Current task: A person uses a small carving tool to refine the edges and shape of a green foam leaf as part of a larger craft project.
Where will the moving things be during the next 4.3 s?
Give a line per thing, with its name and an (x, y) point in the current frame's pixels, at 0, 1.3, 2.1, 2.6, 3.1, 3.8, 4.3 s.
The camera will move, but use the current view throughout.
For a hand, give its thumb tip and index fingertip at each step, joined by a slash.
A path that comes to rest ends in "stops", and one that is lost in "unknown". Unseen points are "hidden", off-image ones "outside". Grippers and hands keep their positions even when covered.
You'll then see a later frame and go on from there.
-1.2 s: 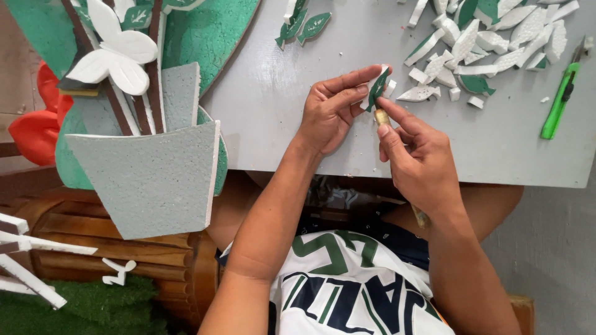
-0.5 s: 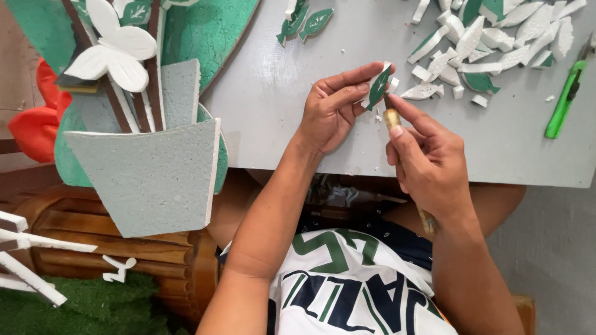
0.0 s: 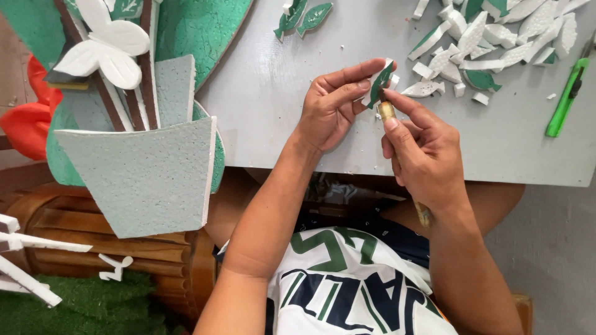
left hand: (367, 87)/(382, 64) (371, 86)/(383, 64) (367, 88)/(382, 66) (360, 83)/(366, 51) (361, 84)/(367, 53) stops

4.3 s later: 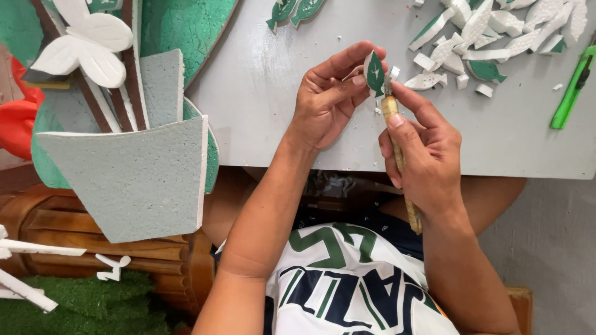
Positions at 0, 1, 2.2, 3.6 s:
wooden-handled carving knife: (399, 152) (395, 150) (402, 149) (411, 149)

